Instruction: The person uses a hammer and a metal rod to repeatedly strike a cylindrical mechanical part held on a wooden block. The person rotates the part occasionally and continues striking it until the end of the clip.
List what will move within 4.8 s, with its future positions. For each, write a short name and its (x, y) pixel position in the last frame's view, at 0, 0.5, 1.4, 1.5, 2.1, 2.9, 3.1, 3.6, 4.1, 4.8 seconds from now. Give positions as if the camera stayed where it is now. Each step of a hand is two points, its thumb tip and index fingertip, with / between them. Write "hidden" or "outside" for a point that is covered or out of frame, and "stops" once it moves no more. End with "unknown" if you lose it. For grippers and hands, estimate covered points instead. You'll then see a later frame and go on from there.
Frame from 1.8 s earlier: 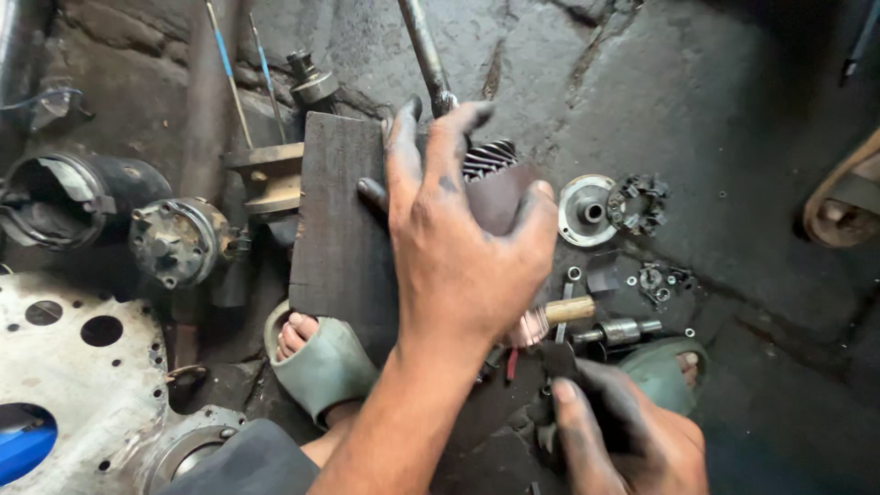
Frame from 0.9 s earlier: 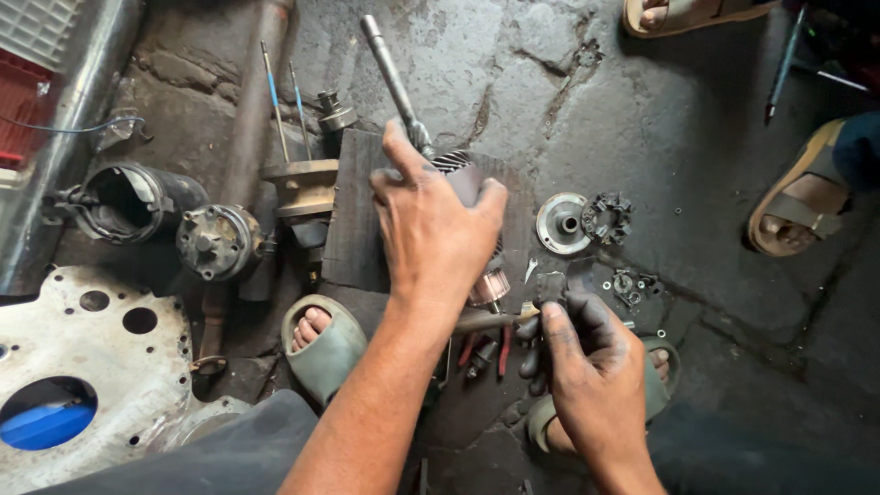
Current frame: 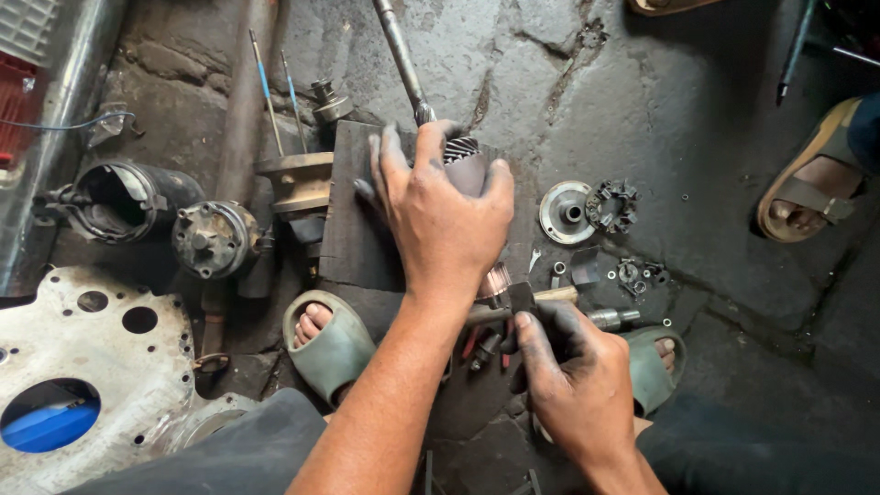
motor armature with steel shaft and copper commutator: (458, 176) (458, 177) (449, 159) (466, 177) (473, 173) stops
flat dark metal blade: (527, 307) (519, 309) (503, 276) (541, 304) (534, 300) (526, 283) (533, 307) (532, 310) (539, 322) (534, 312)
left hand: (500, 161)/(448, 119) (502, 164)/(453, 127) (486, 156)/(445, 138) (508, 159)/(465, 141) (514, 159)/(467, 128) (513, 160)/(470, 133) (512, 160)/(469, 130) (513, 162)/(471, 129) (519, 161)/(473, 127) (523, 169)/(474, 123)
right hand: (521, 324)/(517, 326) (513, 321)/(522, 304) (506, 294)/(509, 294) (531, 303)/(533, 295) (525, 302)/(538, 311) (517, 290)/(530, 300) (524, 311)/(539, 323) (521, 312)/(538, 320) (525, 328)/(530, 320) (528, 323)/(537, 325)

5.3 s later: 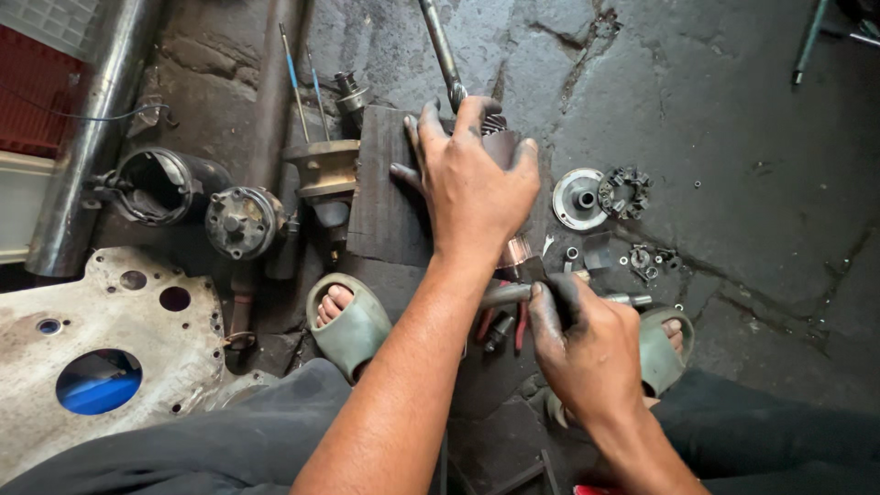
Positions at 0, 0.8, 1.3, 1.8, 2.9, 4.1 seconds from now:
flat dark metal blade: (540, 278) (533, 256) (531, 256) (540, 272) (586, 346) (532, 268)
right hand: (535, 291)/(544, 289) (524, 267)/(539, 278) (522, 265)/(538, 278) (530, 280)/(543, 282) (603, 355)/(586, 345) (524, 281)/(535, 283)

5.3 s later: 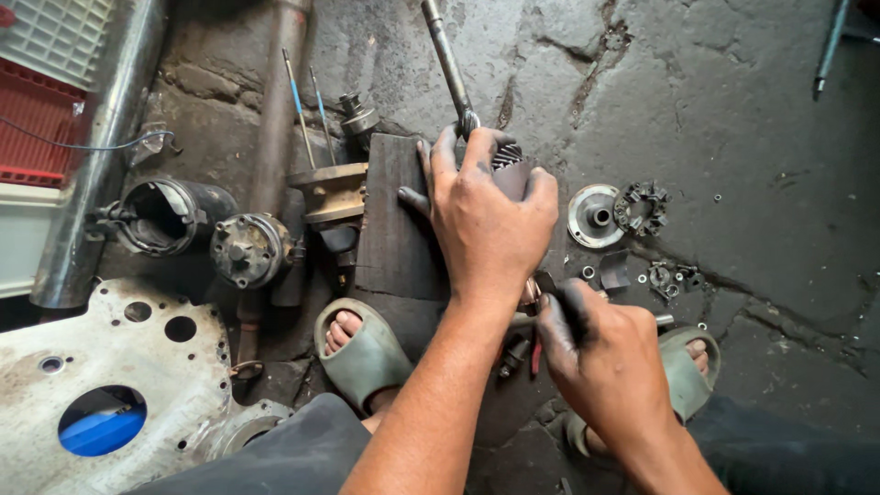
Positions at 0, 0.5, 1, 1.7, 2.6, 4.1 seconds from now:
flat dark metal blade: (551, 293) (558, 307) (552, 289) (594, 337) (564, 321) (559, 311)
right hand: (545, 306)/(564, 315) (549, 322)/(561, 329) (544, 310)/(558, 307) (594, 343)/(599, 338) (562, 331)/(566, 327) (548, 319)/(566, 327)

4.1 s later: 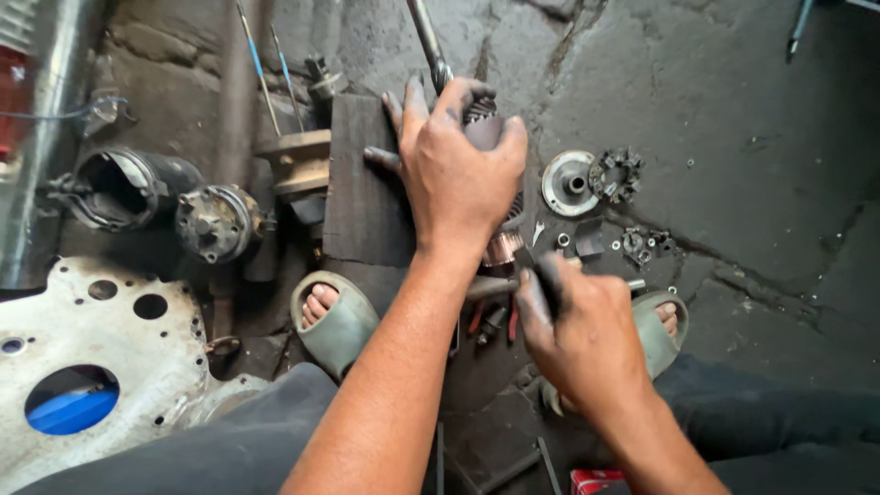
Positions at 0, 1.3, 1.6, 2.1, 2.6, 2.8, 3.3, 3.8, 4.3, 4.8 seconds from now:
flat dark metal blade: (531, 268) (532, 259) (526, 256) (525, 248) (526, 265) (521, 248) (525, 264) (518, 252) (539, 303) (573, 310)
right hand: (520, 276)/(538, 284) (522, 266)/(535, 272) (517, 269)/(526, 264) (516, 258)/(530, 265) (512, 277)/(536, 288) (508, 261)/(530, 277) (511, 279)/(536, 289) (503, 267)/(525, 271) (519, 310)/(540, 311) (560, 315)/(568, 300)

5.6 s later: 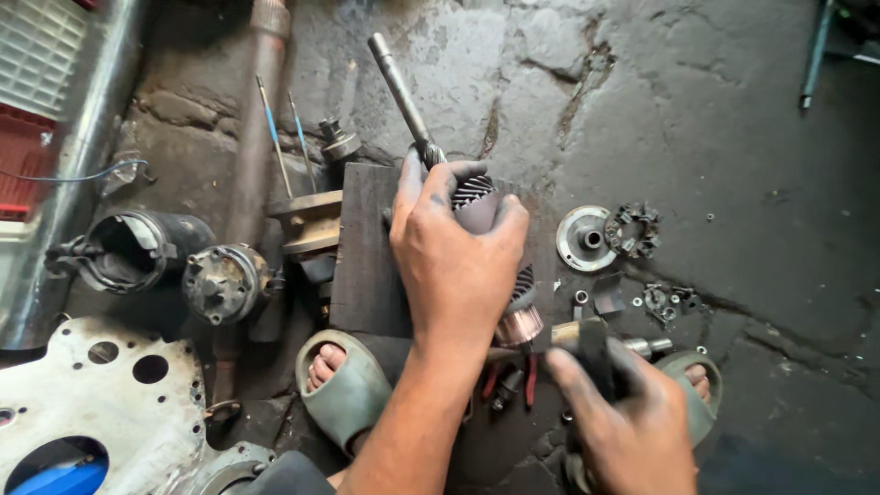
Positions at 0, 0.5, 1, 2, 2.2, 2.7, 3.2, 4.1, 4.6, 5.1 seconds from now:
flat dark metal blade: (595, 352) (560, 338) (576, 331) (540, 347) (533, 351) (535, 354) (525, 331) (530, 347) (530, 339) (540, 361)
left hand: (508, 195)/(473, 168) (517, 211)/(465, 162) (521, 199)/(461, 153) (502, 197)/(457, 160) (502, 198)/(458, 161) (502, 198)/(458, 162) (502, 197)/(461, 162) (500, 193)/(459, 158) (504, 192)/(462, 159) (501, 195)/(465, 163)
right hand: (562, 366)/(569, 352) (514, 352)/(511, 351) (537, 343)/(532, 338) (543, 361)/(547, 367) (534, 366)/(543, 368) (534, 366)/(545, 367) (518, 345)/(531, 350) (518, 354)/(537, 362) (519, 351)/(526, 359) (530, 369)/(544, 372)

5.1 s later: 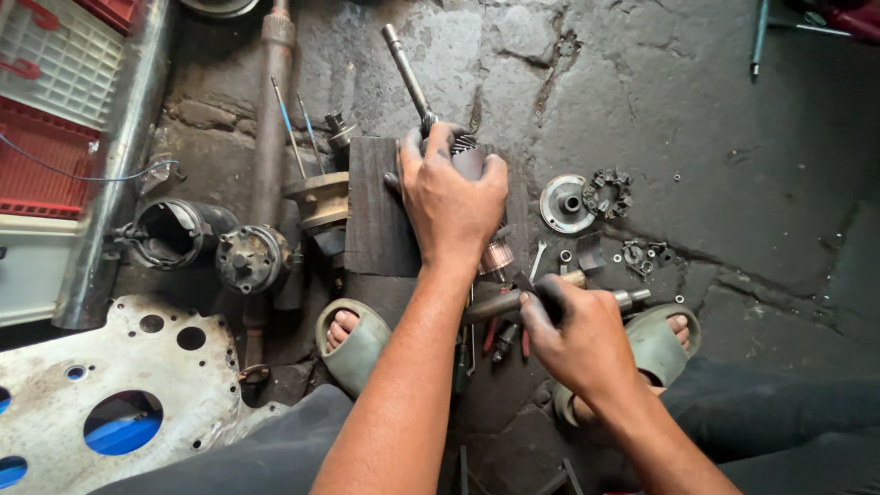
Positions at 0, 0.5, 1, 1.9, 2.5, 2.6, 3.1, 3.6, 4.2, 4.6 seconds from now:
flat dark metal blade: (529, 289) (524, 278) (521, 276) (513, 260) (514, 257) (519, 274) (512, 258) (517, 267) (566, 279) (573, 293)
right hand: (521, 295)/(534, 299) (524, 286)/(527, 288) (515, 284)/(530, 287) (507, 273)/(521, 277) (504, 267)/(521, 276) (511, 281)/(529, 286) (504, 267)/(517, 273) (509, 275)/(527, 277) (561, 285)/(572, 287) (555, 307)/(563, 299)

